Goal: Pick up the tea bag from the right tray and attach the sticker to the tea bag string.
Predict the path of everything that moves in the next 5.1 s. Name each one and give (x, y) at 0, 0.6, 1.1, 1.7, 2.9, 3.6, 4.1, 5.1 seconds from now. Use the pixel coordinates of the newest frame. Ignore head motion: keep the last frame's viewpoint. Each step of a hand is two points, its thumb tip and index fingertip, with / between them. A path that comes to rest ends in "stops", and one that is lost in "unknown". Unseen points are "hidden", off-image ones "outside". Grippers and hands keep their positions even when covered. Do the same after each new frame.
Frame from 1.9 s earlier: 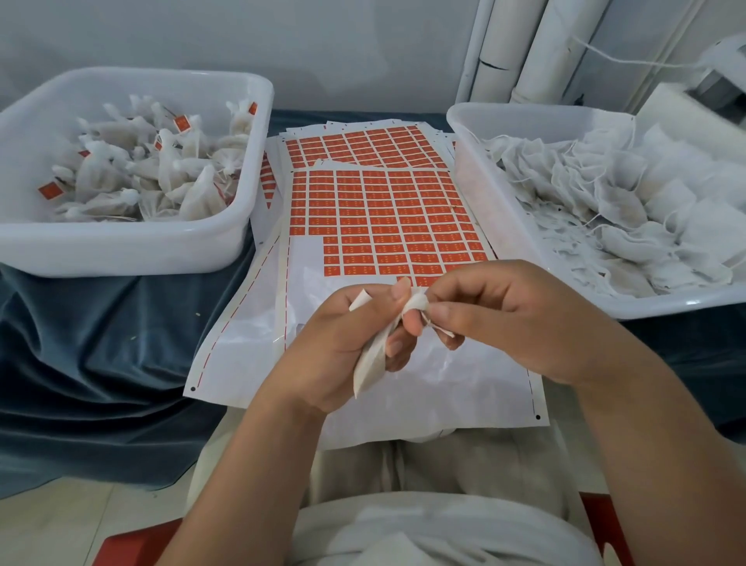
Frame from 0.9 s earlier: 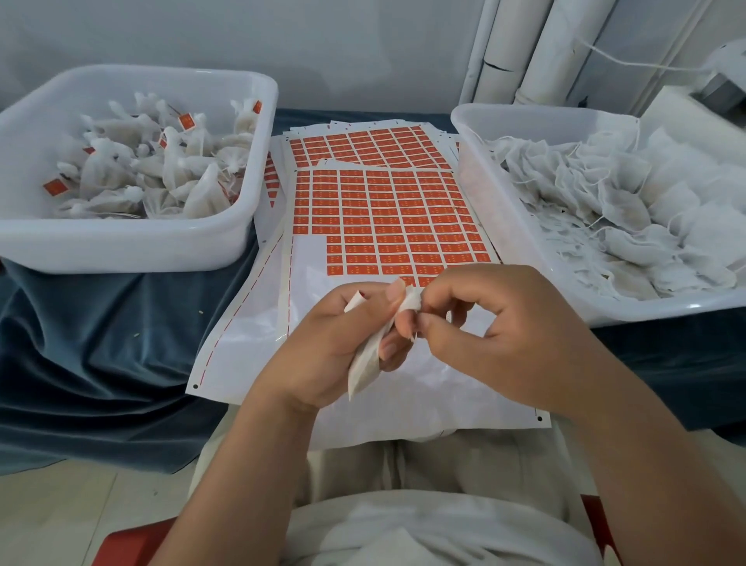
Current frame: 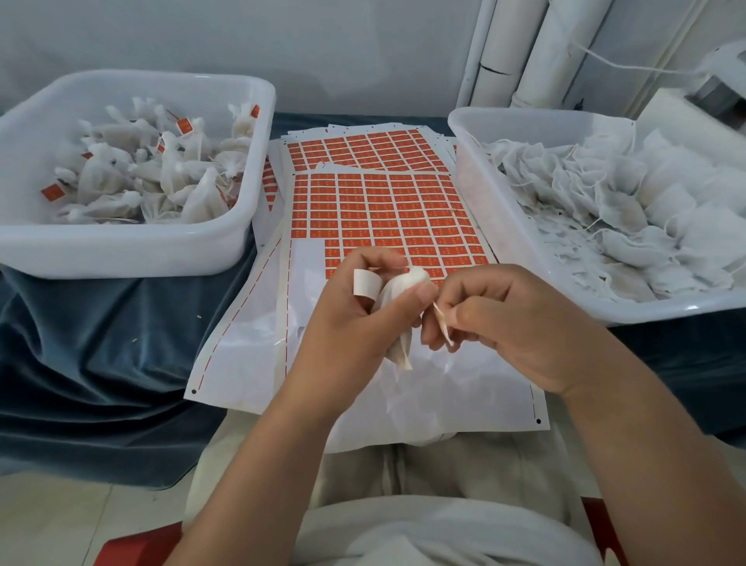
white tea bag with string: (400, 317) (413, 341) (401, 331) (397, 318) (413, 380) (405, 382) (416, 372) (416, 372)
orange sticker with white back: (367, 284) (382, 292) (365, 288) (341, 283) (371, 293) (395, 278) (397, 267) (454, 291)
left hand: (431, 280)/(417, 260) (427, 267)/(436, 285) (406, 258)/(418, 274) (367, 253)/(406, 258) (416, 309)/(402, 288) (383, 269)/(391, 276) (383, 270)/(391, 264) (430, 288)/(434, 293)
right hand: (447, 311)/(435, 333) (501, 278)/(493, 286) (463, 246)/(451, 210) (476, 231)/(460, 209) (425, 301)/(393, 298) (426, 286)/(406, 282) (428, 300)/(414, 289) (457, 246)/(445, 244)

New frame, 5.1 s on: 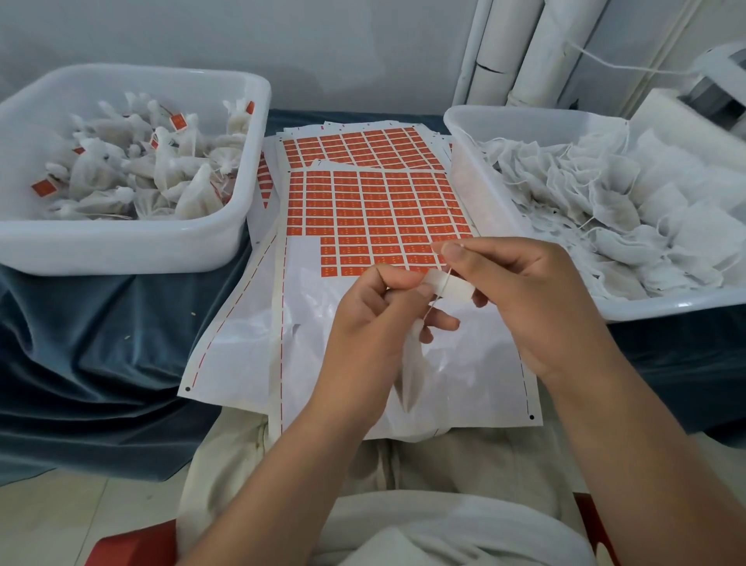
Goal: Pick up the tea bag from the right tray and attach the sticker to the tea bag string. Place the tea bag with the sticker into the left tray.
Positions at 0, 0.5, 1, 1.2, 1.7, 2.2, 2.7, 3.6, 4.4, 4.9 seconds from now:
white tea bag with string: (410, 368) (401, 372) (393, 380) (388, 375) (382, 373) (382, 359) (263, 247) hidden (211, 139) (211, 139)
orange sticker with white back: (449, 287) (439, 293) (440, 307) (434, 307) (417, 283) (417, 284) (295, 138) hidden (217, 129) (217, 129)
white tea bag with string: hidden hidden hidden hidden hidden hidden hidden hidden (608, 220) (455, 235)
left hand: (424, 284)/(429, 289) (425, 271)/(431, 259) (439, 295)/(440, 273) (439, 295)/(430, 263) (423, 284)/(427, 267) (409, 274)/(420, 281) (286, 128)/(297, 154) (309, 106)/(314, 136) (398, 256)/(406, 270) (507, 336)/(474, 227)
right hand: (452, 242)/(439, 240) (447, 244)/(428, 240) (439, 249)/(416, 252) (437, 244)/(413, 239) (414, 286)/(434, 316) (425, 280)/(431, 315) (418, 282)/(408, 325) (418, 288)/(419, 311) (638, 177)/(647, 192) (451, 249)/(435, 243)

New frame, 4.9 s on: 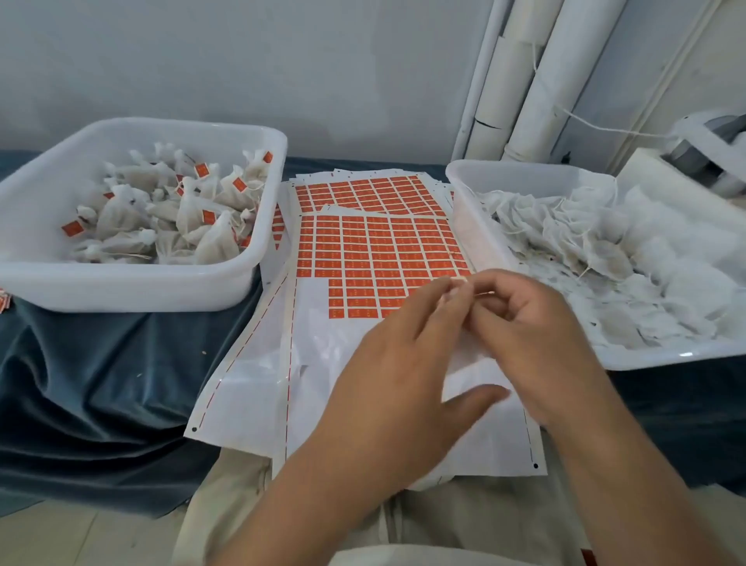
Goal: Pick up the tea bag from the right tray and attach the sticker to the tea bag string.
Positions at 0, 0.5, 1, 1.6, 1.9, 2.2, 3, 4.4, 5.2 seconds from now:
white tea bag with string: (458, 287) (429, 320) (404, 331) (418, 372) (419, 379) (428, 365) (418, 381) (436, 375) (393, 381)
left hand: (508, 387)/(475, 280) (429, 321)/(441, 296) (439, 308)/(451, 327) (426, 309)/(439, 346) (433, 319)/(448, 358) (442, 324)/(456, 353) (446, 337)/(456, 375) (454, 371)/(475, 384) (411, 314)/(432, 363)
right hand: (454, 300)/(440, 294) (447, 297)/(430, 306) (475, 279)/(454, 305) (482, 276)/(458, 291) (494, 270)/(465, 286) (503, 267)/(479, 279) (486, 272)/(469, 298) (423, 333)/(417, 351) (429, 342)/(422, 343)

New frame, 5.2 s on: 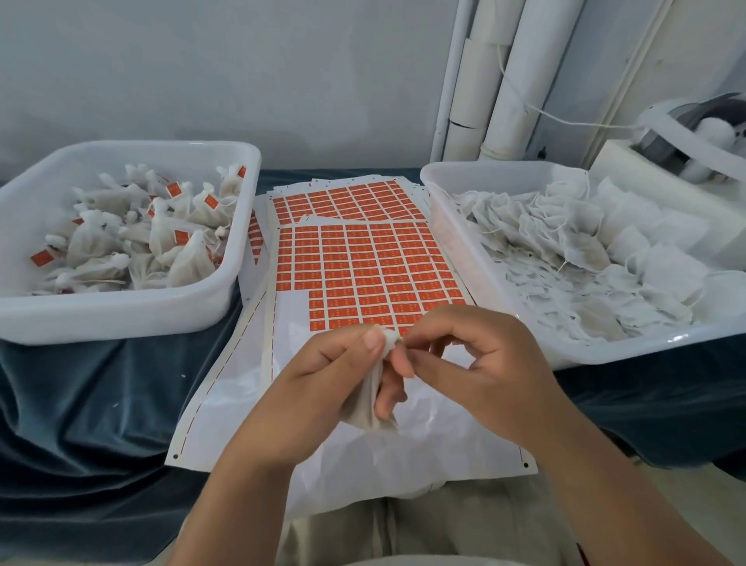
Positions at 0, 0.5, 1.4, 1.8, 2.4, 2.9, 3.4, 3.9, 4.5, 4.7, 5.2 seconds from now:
white tea bag with string: (368, 394) (358, 403) (355, 411) (363, 419) (364, 405) (356, 415) (355, 418) (355, 403) (351, 418) (356, 417) (356, 398)
left hand: (382, 325)/(407, 373) (376, 326)/(390, 379) (387, 326)/(398, 376) (391, 333)/(403, 387) (385, 324)/(400, 386) (397, 336)/(397, 387) (393, 336)/(394, 388) (382, 327)/(388, 380) (387, 337)/(393, 397) (394, 338)/(399, 396) (407, 329)/(420, 372)
right hand: (403, 351)/(396, 353) (399, 348)/(399, 335) (404, 354)/(389, 373) (406, 351)/(403, 368) (410, 359)/(398, 372) (408, 366)/(396, 381) (402, 365)/(393, 383) (396, 353)/(392, 366) (404, 372)/(399, 392) (412, 370)/(412, 392) (417, 361)/(426, 379)

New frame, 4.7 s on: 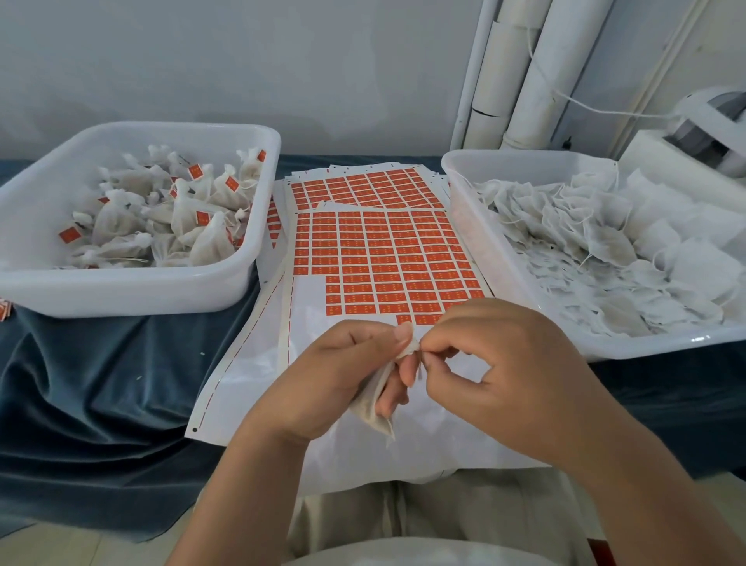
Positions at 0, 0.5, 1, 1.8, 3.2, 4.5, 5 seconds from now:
white tea bag with string: (373, 399) (374, 380) (375, 362) (383, 379) (379, 379) (383, 387) (374, 390)
left hand: (414, 323)/(417, 381) (428, 314)/(438, 358) (383, 281)/(388, 332) (408, 299)/(419, 352) (395, 295)/(408, 359) (407, 303)/(418, 366) (408, 307)/(414, 359)
right hand: (431, 355)/(430, 378) (436, 347)/(444, 366) (449, 324)/(431, 331) (434, 313)/(422, 326) (429, 333)/(411, 343) (435, 332)/(421, 349) (431, 338)/(409, 352)

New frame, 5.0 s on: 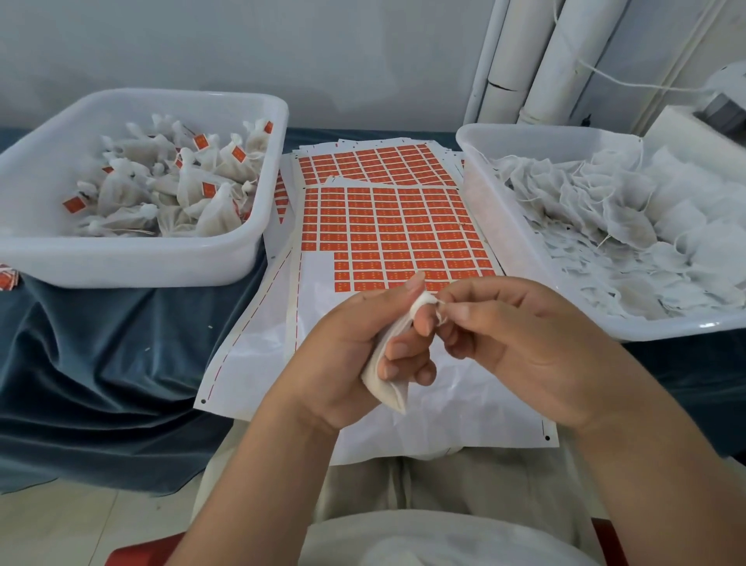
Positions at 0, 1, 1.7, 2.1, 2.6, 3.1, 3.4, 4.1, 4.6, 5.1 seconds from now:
white tea bag with string: (386, 364) (395, 353) (418, 338) (426, 335) (500, 337) (479, 358) (478, 355) (476, 346) (475, 340) (461, 347)
sheet of orange stickers: (407, 293) (407, 293) (407, 293) (407, 293) (407, 293) (418, 298) (435, 309) (415, 308) (412, 319) (412, 319)
orange sticker with white back: hidden hidden hidden hidden hidden hidden hidden (421, 281) (461, 245) (399, 254)
left hand: (423, 281)/(429, 334) (419, 269)/(431, 331) (414, 265)/(443, 284) (415, 275)/(443, 292) (351, 259)/(326, 237) (381, 280)/(364, 264) (408, 302)/(397, 296) (372, 309)/(364, 302) (429, 270)/(433, 284) (384, 248)/(393, 251)
right hand: (446, 313)/(423, 328) (455, 301)/(444, 311) (481, 294)/(478, 296) (477, 269)/(477, 275) (505, 248)/(502, 260) (442, 275)/(430, 276) (399, 297)/(400, 297) (446, 275)/(437, 288) (492, 246)/(473, 269) (472, 255)/(471, 216)

